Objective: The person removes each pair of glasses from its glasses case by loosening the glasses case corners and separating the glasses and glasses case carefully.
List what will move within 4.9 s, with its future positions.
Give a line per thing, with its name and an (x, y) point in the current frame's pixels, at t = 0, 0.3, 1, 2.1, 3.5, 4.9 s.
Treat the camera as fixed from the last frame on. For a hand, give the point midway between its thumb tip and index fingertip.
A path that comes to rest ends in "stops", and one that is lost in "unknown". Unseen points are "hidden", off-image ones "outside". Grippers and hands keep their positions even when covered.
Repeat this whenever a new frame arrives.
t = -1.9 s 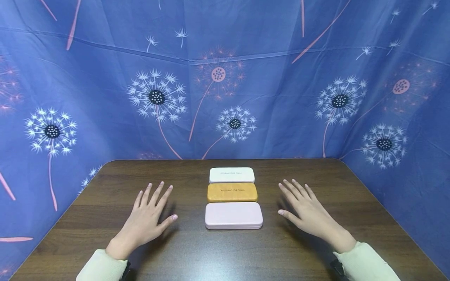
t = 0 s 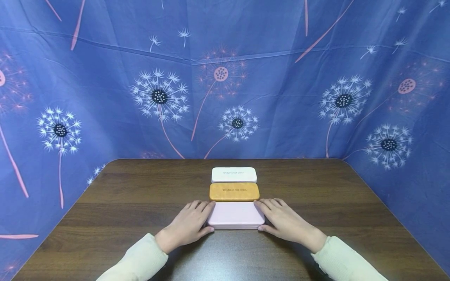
pink glasses case: (236, 215) (236, 215) (236, 217) (235, 226) stops
left hand: (217, 217) (217, 217) (218, 218) (215, 229) stops
right hand: (262, 217) (261, 217) (261, 219) (261, 228) stops

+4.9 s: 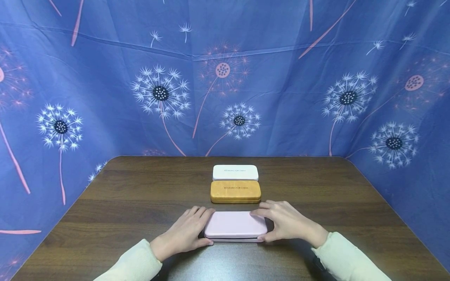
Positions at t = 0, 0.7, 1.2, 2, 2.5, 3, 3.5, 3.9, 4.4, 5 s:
right hand: (259, 229) (259, 225) (260, 222) (259, 217) (258, 214) (259, 204) (263, 196) (263, 195) (256, 201) (243, 219)

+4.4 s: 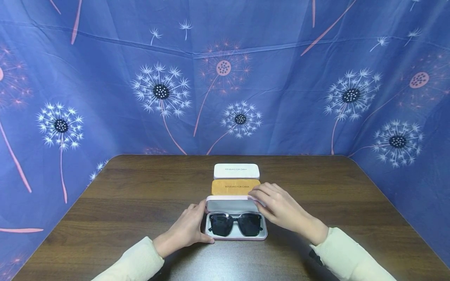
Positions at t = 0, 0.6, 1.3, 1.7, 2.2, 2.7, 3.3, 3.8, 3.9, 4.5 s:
black sunglasses: (236, 224) (236, 224) (236, 224) (231, 225) (231, 225) (232, 225) (232, 226) (235, 225) (236, 224) (250, 221)
right hand: (257, 201) (244, 219) (242, 225) (241, 227) (240, 227) (239, 225) (241, 225) (243, 223) (245, 222) (262, 218)

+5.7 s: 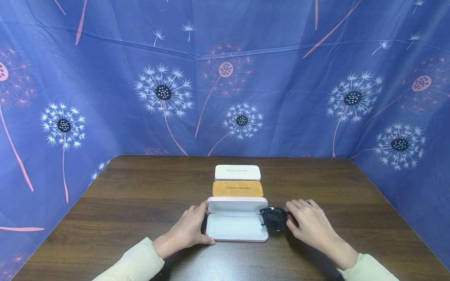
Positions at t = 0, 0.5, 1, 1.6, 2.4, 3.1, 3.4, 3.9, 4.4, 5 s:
black sunglasses: (284, 219) (293, 215) (296, 205) (296, 199) stops
right hand: (295, 217) (303, 213) (306, 205) (305, 199) (304, 198) (297, 194) (286, 195) (271, 201) (264, 200) (262, 200)

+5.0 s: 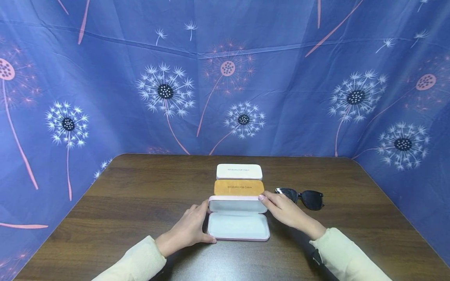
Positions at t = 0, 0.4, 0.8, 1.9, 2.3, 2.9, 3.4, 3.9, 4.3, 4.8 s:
pink glasses case: (238, 219) (239, 219) (239, 219) (239, 224) (239, 223) (239, 224) (238, 224) (239, 225) (236, 223) (222, 217)
left hand: (218, 224) (218, 224) (218, 224) (218, 226) (219, 226) (219, 227) (219, 227) (219, 227) (217, 226) (203, 219)
right hand: (263, 199) (262, 199) (262, 201) (261, 215) (261, 220) (259, 232) (262, 230) (263, 228) (260, 227) (246, 221)

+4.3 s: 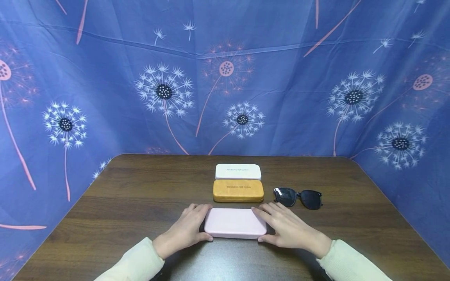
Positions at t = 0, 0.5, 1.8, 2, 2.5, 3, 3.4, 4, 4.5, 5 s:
pink glasses case: (236, 223) (221, 217) (178, 204) (174, 201) (167, 200) stops
left hand: (216, 226) (202, 220) (160, 206) (156, 204) (149, 203) (148, 205) (148, 205) (160, 198) (181, 195) (202, 195)
right hand: (259, 226) (245, 220) (201, 206) (196, 204) (189, 202) (186, 202) (187, 203) (202, 194) (228, 192) (250, 190)

